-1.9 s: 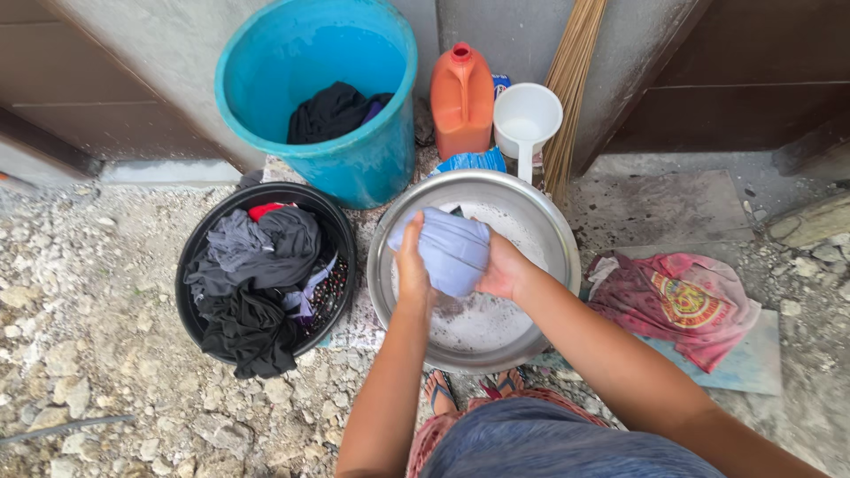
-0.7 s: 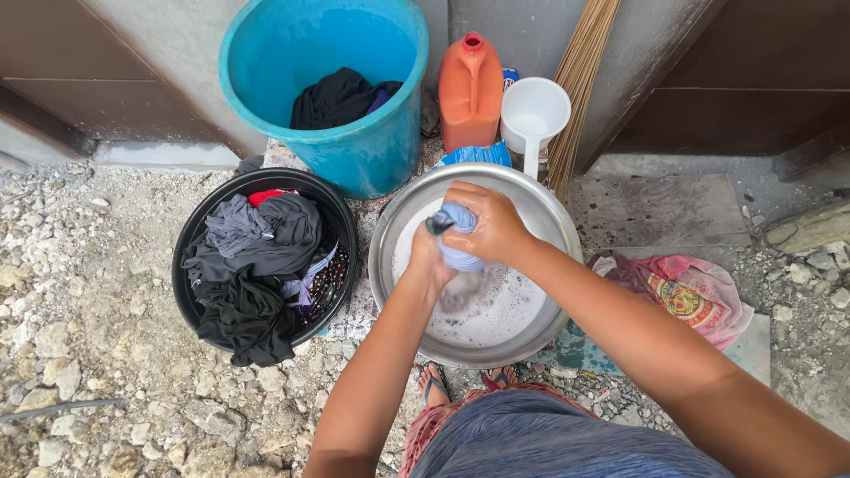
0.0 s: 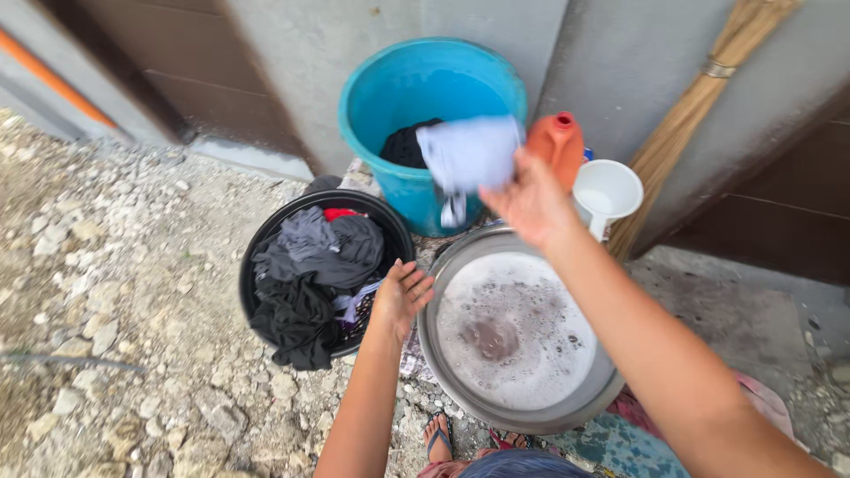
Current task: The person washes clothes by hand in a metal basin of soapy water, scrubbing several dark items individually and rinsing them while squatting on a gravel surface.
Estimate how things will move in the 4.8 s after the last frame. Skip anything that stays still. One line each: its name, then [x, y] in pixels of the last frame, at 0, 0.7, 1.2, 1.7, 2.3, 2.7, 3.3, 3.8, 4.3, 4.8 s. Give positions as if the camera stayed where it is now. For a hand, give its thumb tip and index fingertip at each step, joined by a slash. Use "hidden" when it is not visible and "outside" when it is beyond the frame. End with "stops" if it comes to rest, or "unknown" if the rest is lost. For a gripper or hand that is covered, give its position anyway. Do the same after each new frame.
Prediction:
light lavender garment: [469, 155] [421, 146] stops
black garment: [297, 320] [295, 322] [465, 279] [542, 291] [514, 316] [527, 319] [514, 312] [516, 331] [556, 295] [551, 266]
left hand: [397, 261]/[415, 264] [331, 324]/[310, 313] [439, 255]/[447, 229] [527, 238]/[529, 233] [466, 367]/[478, 345] [495, 340]/[501, 335] [520, 337]/[525, 336] [519, 332]/[519, 313] [454, 289]/[454, 282] [500, 173]/[517, 149]
right hand: [522, 154]/[505, 151] [505, 279]/[492, 282] [512, 283]/[493, 277] [588, 276]/[568, 275] [524, 388]/[520, 361] [512, 342]/[516, 345] [531, 315]/[529, 318] [532, 323]/[524, 312] [656, 244]/[644, 234] [592, 273]/[594, 261]

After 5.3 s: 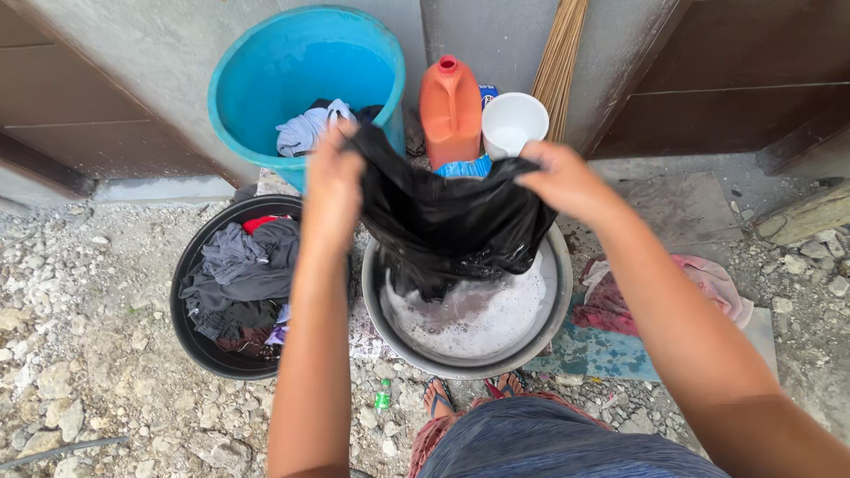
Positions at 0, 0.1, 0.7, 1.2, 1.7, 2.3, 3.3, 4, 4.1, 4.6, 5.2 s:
black garment: [449, 222] [459, 242] [465, 282] [470, 291] [462, 273] [476, 278] [447, 250] [478, 274] [480, 281] [462, 239] [452, 267]
left hand: [356, 163]/[366, 137] [387, 209]/[392, 187] [457, 360]/[458, 339] [468, 276]/[470, 275] [428, 233]/[447, 229] [449, 220]/[467, 222] [383, 207]/[404, 209] [454, 232]/[472, 229] [454, 234]/[469, 234] [406, 222]/[395, 204] [441, 260]/[452, 256]
right hand: [518, 182]/[512, 169] [513, 210]/[511, 192] [512, 339]/[495, 322] [494, 308]/[493, 267] [442, 242]/[440, 237] [462, 204]/[473, 215] [481, 238]/[465, 211] [452, 210]/[462, 220] [453, 212]/[458, 220] [526, 173]/[527, 178] [498, 269]/[482, 240]

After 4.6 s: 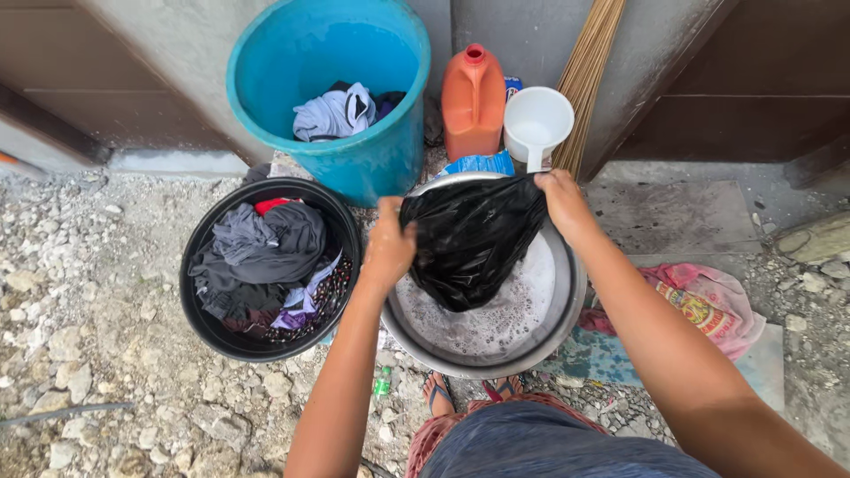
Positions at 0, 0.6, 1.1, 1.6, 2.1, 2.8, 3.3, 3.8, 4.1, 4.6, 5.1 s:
black garment: [470, 239] [457, 266] [456, 258] [475, 274] [469, 269] [475, 267] [481, 272] [497, 230] [441, 259] [483, 276] [474, 277]
left hand: [413, 219]/[403, 200] [447, 258]/[459, 255] [427, 242]/[447, 226] [454, 226]/[470, 229] [394, 220]/[445, 220] [455, 235]/[472, 230] [490, 235]/[491, 247] [453, 279]/[439, 287] [375, 188]/[390, 189] [452, 223]/[468, 221] [476, 216]/[470, 244]
right hand: [540, 174]/[541, 179] [504, 272]/[490, 240] [470, 247]/[470, 214] [452, 244]/[455, 236] [494, 266]/[479, 234] [446, 239]/[449, 225] [486, 228]/[479, 204] [544, 156]/[543, 128] [490, 267]/[491, 247] [456, 215]/[464, 213] [476, 204]/[468, 209]

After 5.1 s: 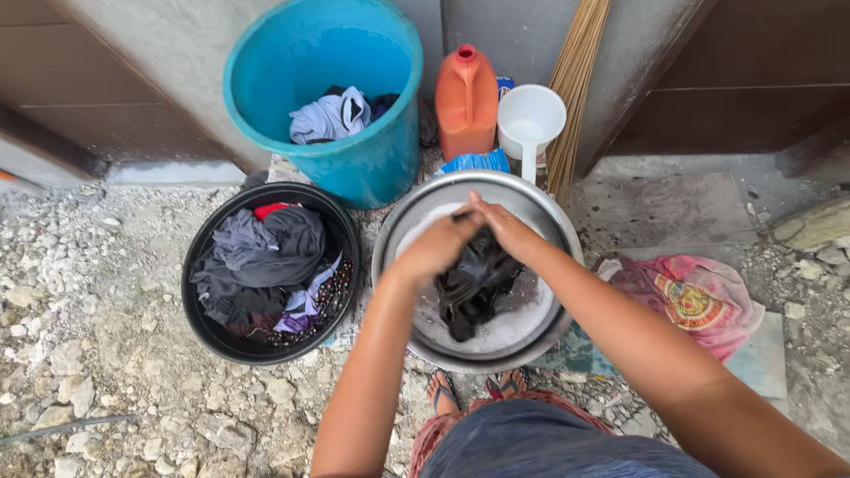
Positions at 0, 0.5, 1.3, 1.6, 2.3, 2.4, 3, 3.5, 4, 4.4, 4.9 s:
black garment: [475, 276] [479, 252] [485, 299] [492, 272] [452, 248] [466, 277] [474, 271] [488, 258] [450, 252] [470, 269] [484, 278]
left hand: [475, 215]/[471, 243] [451, 237]/[448, 243] [445, 220]/[469, 220] [478, 238]/[495, 256] [388, 204]/[409, 198] [431, 215]/[442, 210] [475, 237]/[480, 235] [481, 242]/[457, 250] [372, 204]/[429, 204] [444, 235]/[466, 231] [457, 227]/[475, 225]
right hand: [475, 204]/[467, 209] [481, 229]/[485, 184] [451, 230]/[454, 232] [480, 182]/[498, 197] [483, 234]/[482, 209] [433, 254]/[433, 240] [458, 207]/[464, 207] [523, 180]/[523, 196] [488, 274]/[492, 218] [443, 258]/[447, 239] [460, 243]/[464, 237]

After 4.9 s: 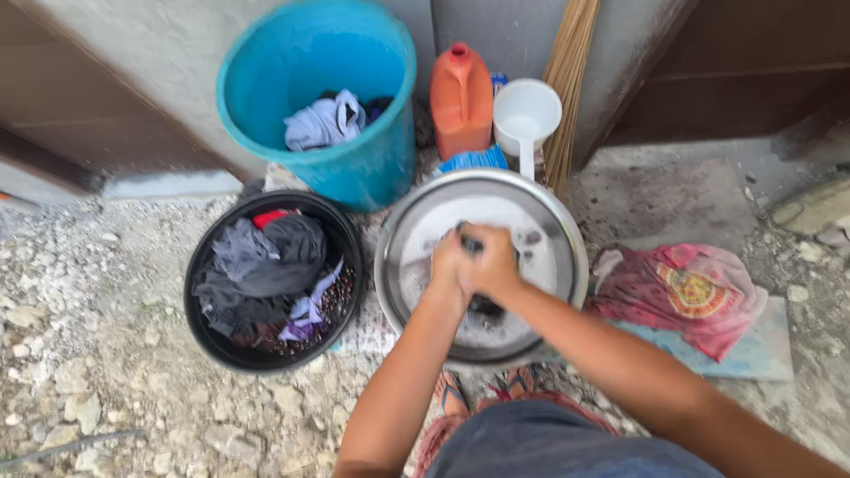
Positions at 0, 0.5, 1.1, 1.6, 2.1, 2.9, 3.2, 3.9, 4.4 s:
black garment: [481, 276] [470, 254] [457, 239] [493, 269] [480, 263] [462, 240] [476, 274] [488, 252] [468, 245]
left hand: [452, 225]/[470, 223] [479, 269]/[473, 257] [377, 188]/[397, 189] [467, 221]/[486, 223] [484, 197]/[462, 225] [400, 208]/[416, 208] [446, 217]/[472, 212] [502, 270]/[492, 280] [416, 220]/[433, 218]
right hand: [456, 241]/[460, 236] [482, 171]/[471, 181] [502, 220]/[488, 199] [458, 212]/[461, 216] [483, 193]/[474, 217] [506, 207]/[489, 190] [439, 234]/[445, 227] [462, 175]/[478, 169] [508, 216]/[474, 196]

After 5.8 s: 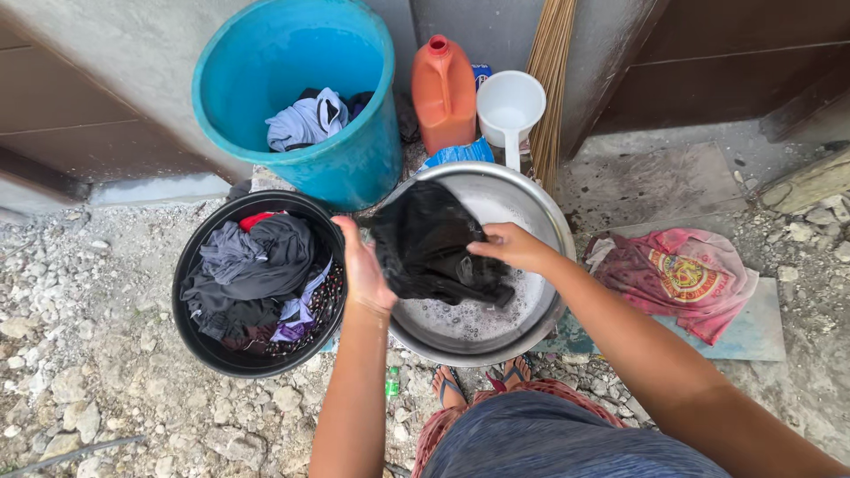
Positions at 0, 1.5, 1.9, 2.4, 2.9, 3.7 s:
black garment: [433, 246] [473, 247] [475, 254] [483, 266] [476, 249] [465, 251]
left hand: [341, 215]/[392, 204] [440, 231]/[451, 221] [448, 231]/[460, 223] [473, 234]/[484, 231] [440, 221]/[465, 224] [441, 261]/[447, 256]
right hand: [472, 244]/[482, 245] [413, 282]/[418, 280] [449, 234]/[455, 234] [468, 202]/[476, 210] [509, 182]/[523, 183] [468, 176]/[466, 172]

